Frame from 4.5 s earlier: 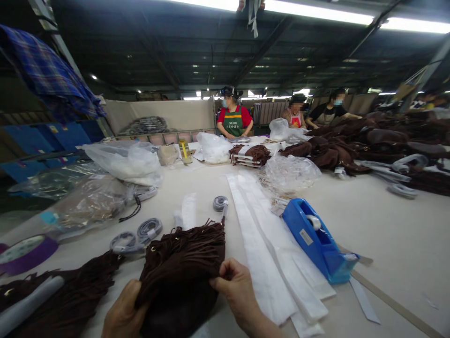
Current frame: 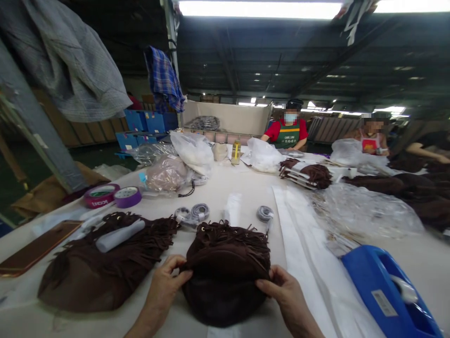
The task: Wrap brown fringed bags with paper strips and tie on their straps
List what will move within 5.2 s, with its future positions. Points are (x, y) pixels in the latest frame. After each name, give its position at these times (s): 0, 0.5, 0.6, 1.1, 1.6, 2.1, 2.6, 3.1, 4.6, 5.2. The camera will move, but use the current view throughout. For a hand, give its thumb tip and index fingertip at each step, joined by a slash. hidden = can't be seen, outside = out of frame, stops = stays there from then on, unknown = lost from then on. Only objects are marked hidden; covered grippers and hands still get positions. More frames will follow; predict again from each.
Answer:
brown fringed bag: (226, 272) (225, 281) (224, 273) (226, 274) (226, 276) (233, 279) (231, 267) (232, 263) (231, 267) (234, 260)
left hand: (191, 270)/(189, 269) (191, 275)/(178, 279) (190, 277)/(175, 282) (191, 273)/(180, 281) (185, 280)/(189, 278) (226, 274)/(245, 252) (233, 287)/(251, 275) (237, 304)/(247, 291) (186, 300)/(207, 276) (228, 253)/(227, 237)
right hand: (259, 280)/(271, 283) (261, 284)/(277, 296) (260, 285)/(275, 297) (260, 280)/(272, 289) (264, 286)/(273, 297) (268, 289)/(273, 296) (229, 312)/(229, 291) (250, 323)/(235, 305) (230, 280)/(231, 262) (234, 279)/(232, 262)

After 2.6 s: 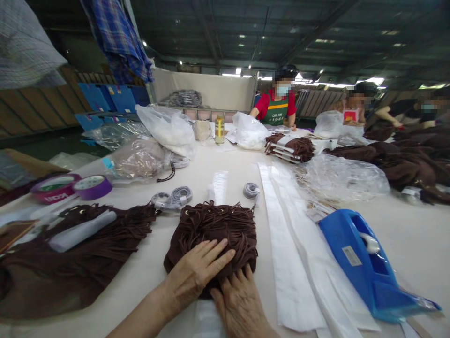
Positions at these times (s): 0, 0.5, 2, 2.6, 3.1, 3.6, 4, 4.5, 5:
left hand: (215, 265)/(233, 251) (219, 280)/(230, 265) (165, 285)/(185, 259) (212, 233)/(210, 217) (178, 213)/(172, 219) (195, 215)/(187, 203) (209, 247)/(211, 229) (204, 264)/(215, 245) (201, 300)/(214, 264)
right hand: (213, 286)/(213, 267) (231, 296)/(216, 283) (213, 257)/(213, 241) (217, 256)/(214, 240) (217, 255)/(215, 241) (215, 256)/(215, 240) (217, 262)/(215, 244) (219, 295)/(207, 265) (217, 288)/(206, 279)

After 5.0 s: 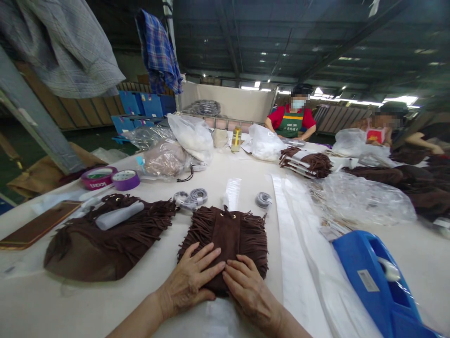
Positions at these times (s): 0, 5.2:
brown fringed bag: (225, 246) (235, 232)
left hand: (211, 296)/(225, 263) (235, 221)/(229, 226)

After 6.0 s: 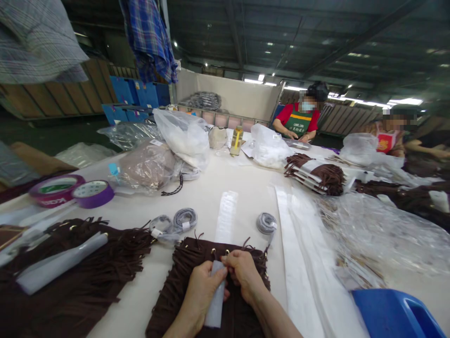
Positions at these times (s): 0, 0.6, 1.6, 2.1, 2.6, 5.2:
brown fringed bag: (211, 286) (215, 284) (223, 290) (227, 283) (230, 273) hidden
left hand: (229, 267)/(224, 271) (227, 263)/(222, 272) (217, 265)/(219, 275) (231, 237)/(227, 244) (237, 243)/(230, 255) unknown
right hand: (222, 259)/(229, 264) (226, 250)/(224, 252) (222, 311)/(213, 297) (216, 302)/(213, 305) (261, 252)/(251, 255) unknown

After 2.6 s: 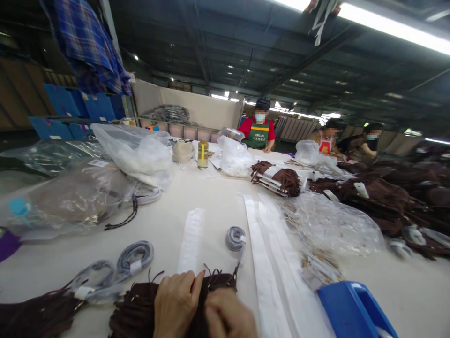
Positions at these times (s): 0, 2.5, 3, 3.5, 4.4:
brown fringed bag: (193, 315) hidden (206, 309) (195, 337) (204, 312)

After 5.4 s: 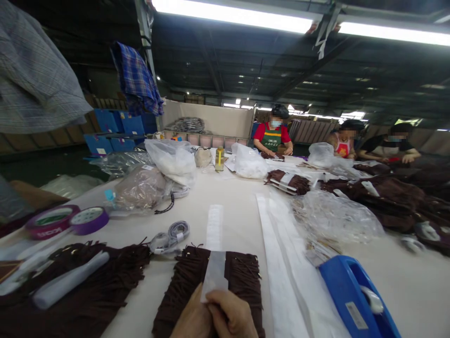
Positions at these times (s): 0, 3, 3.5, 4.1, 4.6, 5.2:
brown fringed bag: (211, 291) hidden (223, 293) (220, 290) (216, 292) (215, 290)
white paper strip: (215, 274) hidden (222, 290) (218, 288) stops
white foam pad: hidden hidden hidden outside (234, 337) (241, 335)

